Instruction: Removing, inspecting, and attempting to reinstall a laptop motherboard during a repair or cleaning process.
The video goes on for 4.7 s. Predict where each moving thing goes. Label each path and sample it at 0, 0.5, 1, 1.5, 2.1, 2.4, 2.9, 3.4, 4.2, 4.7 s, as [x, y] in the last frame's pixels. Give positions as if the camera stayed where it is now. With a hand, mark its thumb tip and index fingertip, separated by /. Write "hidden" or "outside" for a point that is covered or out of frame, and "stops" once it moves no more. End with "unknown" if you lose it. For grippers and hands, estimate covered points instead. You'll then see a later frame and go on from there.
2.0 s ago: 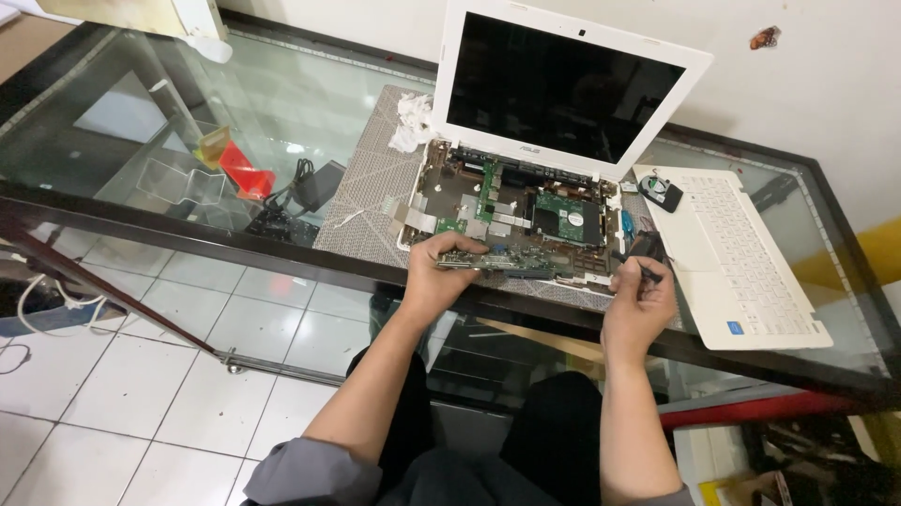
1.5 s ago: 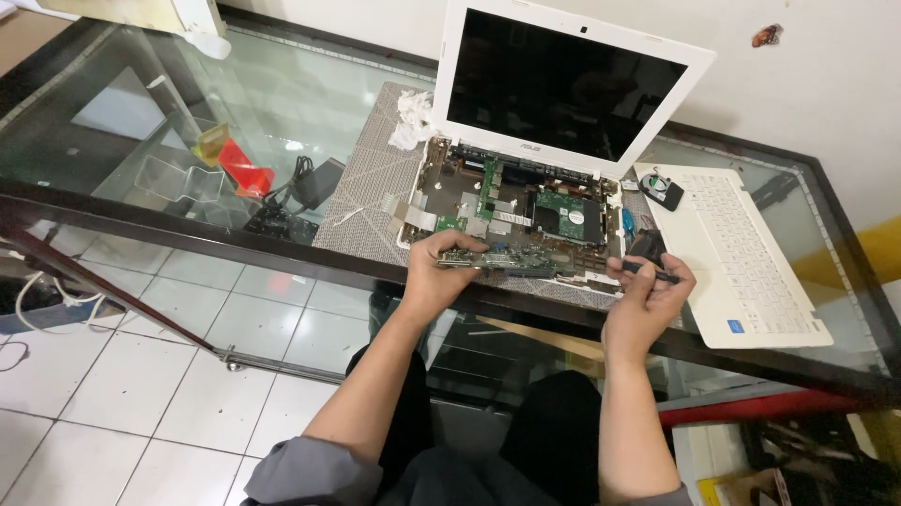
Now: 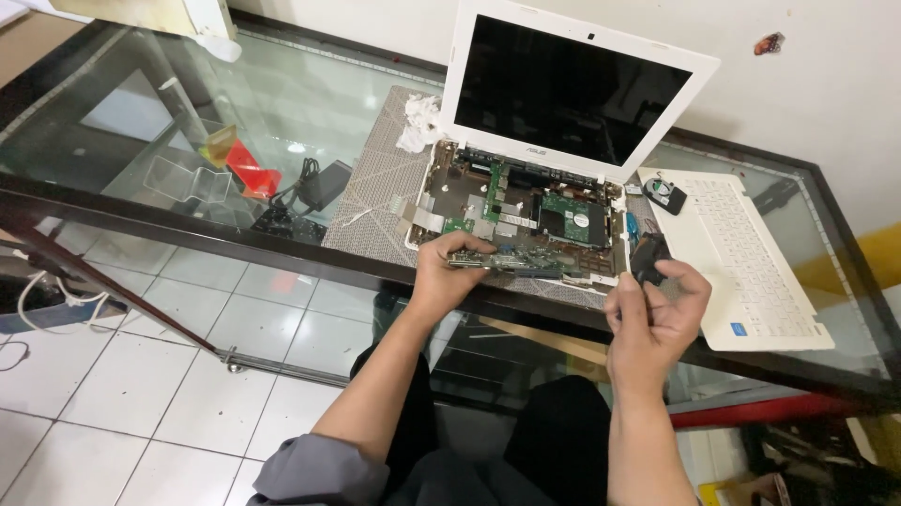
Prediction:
small black cleaning brush: [653, 280] [614, 287] [580, 286] [566, 284] [562, 283] [558, 285] [577, 284] [568, 284] [557, 286] [552, 290]
right hand: [631, 274]/[661, 262] [610, 295]/[608, 277] [577, 286]/[580, 278] [566, 286]/[567, 281] [563, 282]/[563, 278] [559, 286]/[558, 280] [583, 287]/[584, 281] [576, 286]/[573, 281] [558, 286]/[556, 279] [552, 287]/[550, 285]

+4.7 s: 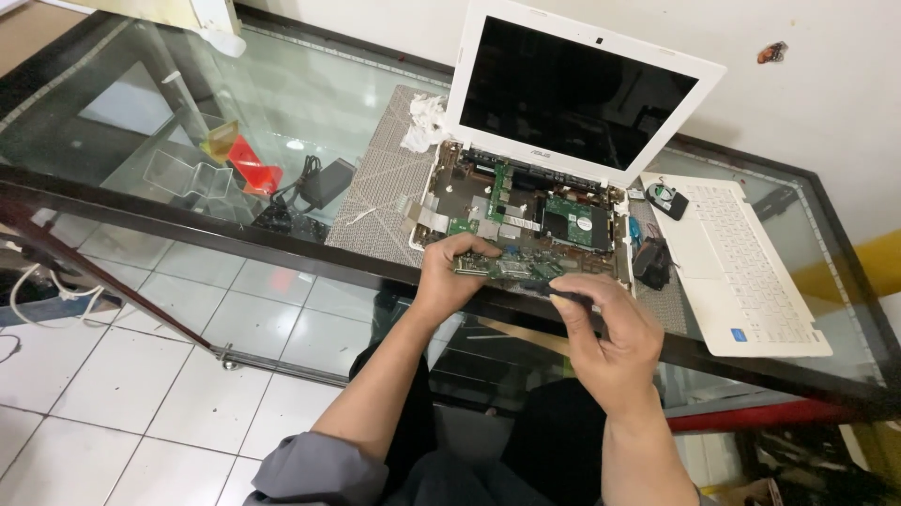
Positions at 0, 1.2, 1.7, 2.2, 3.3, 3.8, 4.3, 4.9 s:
large green laptop motherboard: [514, 267] [536, 278] [541, 255] [539, 258] [538, 261] [535, 262] stops
left hand: [497, 266]/[499, 251] [529, 276]/[525, 251] [493, 233]/[499, 251] [510, 274]/[499, 262] [526, 273]/[507, 246] [520, 272]/[505, 255] [529, 271]/[514, 253] [524, 264]/[505, 259]
right hand: [559, 290]/[557, 287] [554, 273]/[549, 263] [572, 264]/[569, 250] [565, 264]/[558, 258] [564, 264]/[556, 259] [553, 261]/[550, 250] [561, 259]/[553, 250] [564, 268]/[555, 255]

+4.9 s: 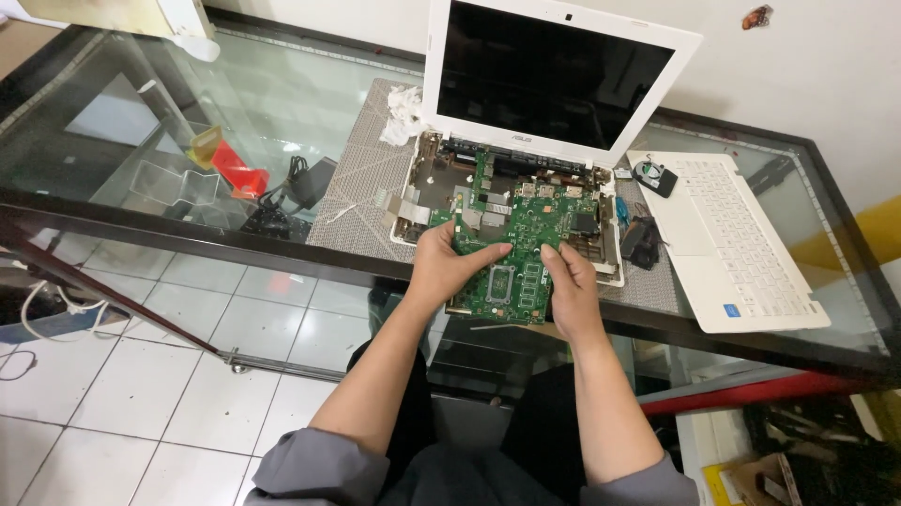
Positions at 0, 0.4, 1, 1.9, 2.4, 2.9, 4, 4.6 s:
large green laptop motherboard: [512, 254] [513, 254] [518, 252] [527, 246] stops
left hand: [502, 254]/[485, 250] [497, 247]/[475, 255] [491, 244]/[470, 261] [494, 245]/[466, 256] [496, 255]/[469, 257] [499, 266]/[467, 259] [509, 282]/[496, 249] [514, 283]/[495, 248]
right hand: [550, 255]/[541, 243] [553, 257]/[542, 245] [558, 250]/[551, 237] [563, 240]/[568, 230] [570, 241]/[572, 229] [571, 241]/[574, 231] [568, 245]/[562, 234] [566, 247]/[562, 236]

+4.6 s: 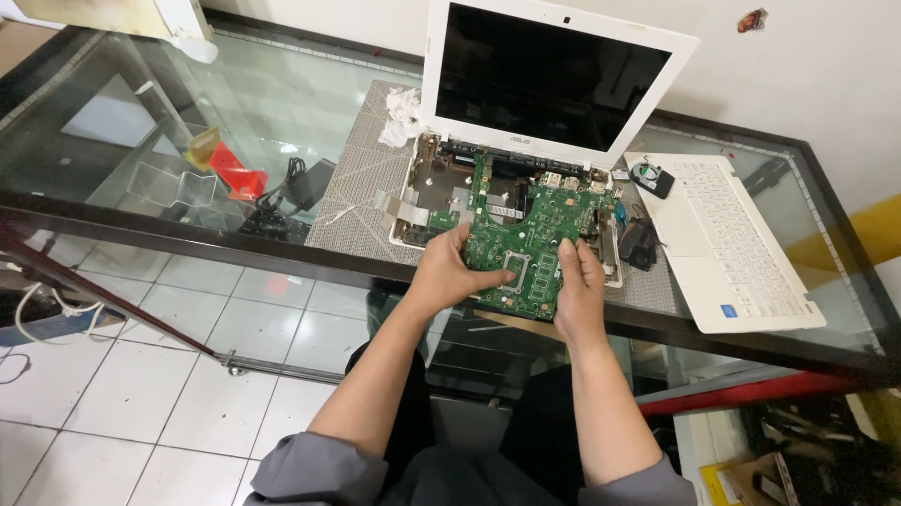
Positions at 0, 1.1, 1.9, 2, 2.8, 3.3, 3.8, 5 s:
small black cleaning brush: hidden hidden hidden hidden hidden [656, 210] [626, 191] hidden
left hand: [514, 284]/[495, 249] [506, 269]/[485, 257] [495, 252]/[480, 264] [492, 242]/[474, 263] [480, 235]/[474, 260] [476, 232]/[470, 263] [478, 233]/[468, 263] [479, 234]/[465, 234]
right hand: [566, 248]/[561, 237] [563, 251]/[557, 240] [562, 252]/[558, 240] [561, 251]/[554, 242] [569, 245]/[561, 238] [648, 212]/[662, 203] [617, 203]/[628, 201] [529, 265]/[543, 242]

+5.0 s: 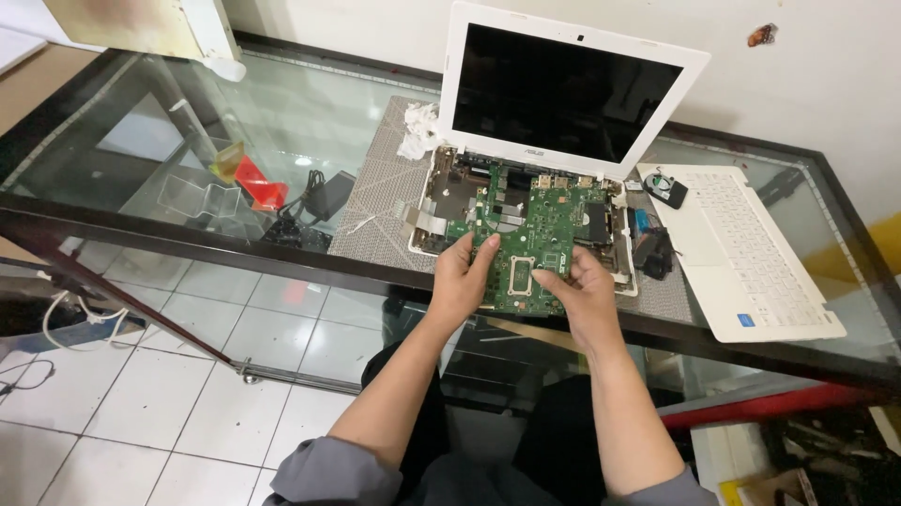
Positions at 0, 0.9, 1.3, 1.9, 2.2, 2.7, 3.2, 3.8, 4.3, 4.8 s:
large green laptop motherboard: [531, 247] [535, 250] [538, 248] [541, 250] [575, 241] [595, 244] stops
small L-shaped green circuit board with ribbon cable: [493, 193] [493, 193] [493, 193] [493, 193] [493, 193] [493, 193] [493, 193] [501, 193] [455, 169] [420, 179]
left hand: [495, 244]/[481, 244] [495, 239]/[486, 267] [492, 214]/[489, 213] [495, 207]/[491, 202] [403, 194]/[407, 184] [419, 223]/[406, 196] [430, 216]/[420, 201] [508, 220]/[480, 213] [464, 197]/[441, 197] [431, 194]/[406, 196]
right hand: [544, 274]/[558, 252] [564, 263]/[556, 274] [569, 263]/[562, 274] [573, 265]/[566, 272] [601, 262]/[594, 262] [607, 250]/[595, 245] stops

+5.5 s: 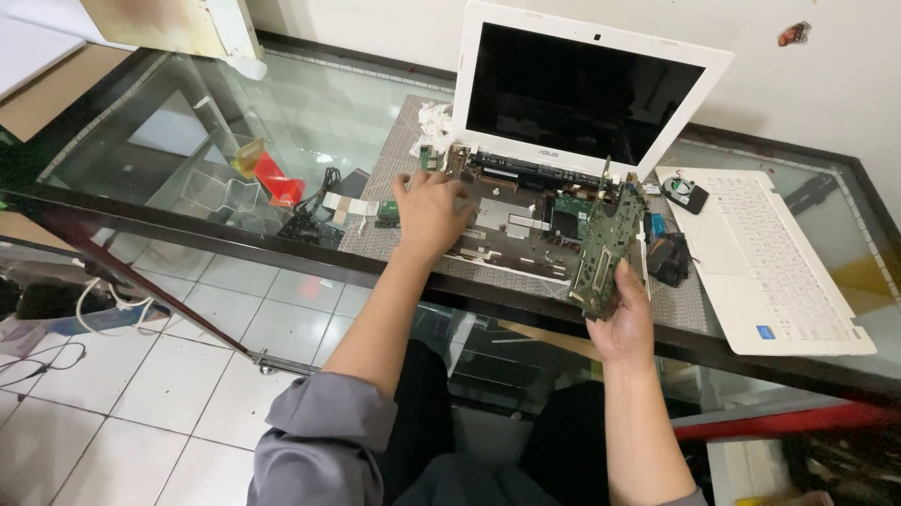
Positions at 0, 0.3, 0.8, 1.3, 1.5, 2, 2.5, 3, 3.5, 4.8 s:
large green laptop motherboard: [610, 247] [609, 248] [607, 248] [576, 246] [574, 244] [600, 245] [602, 244] [601, 245] [602, 244] [520, 188]
left hand: [471, 208]/[463, 201] [474, 212]/[471, 209] [514, 201]/[513, 205] [553, 259]/[543, 257] [545, 257]/[534, 262] [460, 201]/[455, 190] [458, 195]/[451, 187] [468, 176]/[465, 170] [470, 178]/[466, 168] [505, 166]/[519, 116]
right hand: [621, 258]/[607, 246] [622, 257]/[605, 245] [624, 255]/[613, 248] [599, 259]/[594, 259] [590, 260]/[586, 247] [612, 260]/[605, 244] [613, 264]/[605, 249] [612, 260]/[605, 246] [612, 261]/[605, 245] [573, 176]/[545, 166]

